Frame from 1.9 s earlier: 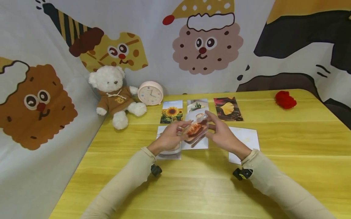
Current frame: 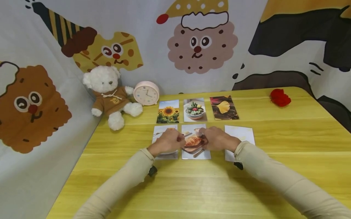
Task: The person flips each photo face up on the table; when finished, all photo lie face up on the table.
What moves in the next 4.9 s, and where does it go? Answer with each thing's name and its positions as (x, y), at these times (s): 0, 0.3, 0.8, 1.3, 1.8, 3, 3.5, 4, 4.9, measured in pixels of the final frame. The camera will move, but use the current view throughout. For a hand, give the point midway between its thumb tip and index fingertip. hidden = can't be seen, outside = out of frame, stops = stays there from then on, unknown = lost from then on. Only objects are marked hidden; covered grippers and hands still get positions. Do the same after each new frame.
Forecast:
green monstera leaf photo: (240, 144) (240, 144) (240, 144) (240, 144) (234, 142) (224, 133) (230, 128) (230, 137) (231, 141)
left hand: (184, 145) (192, 135) (215, 132) (228, 137) (223, 137) (231, 130) (220, 132) (218, 138) (218, 142)
right hand: (203, 142) (206, 134) (238, 139) (241, 145) (226, 142) (230, 119) (238, 123) (237, 135) (237, 138)

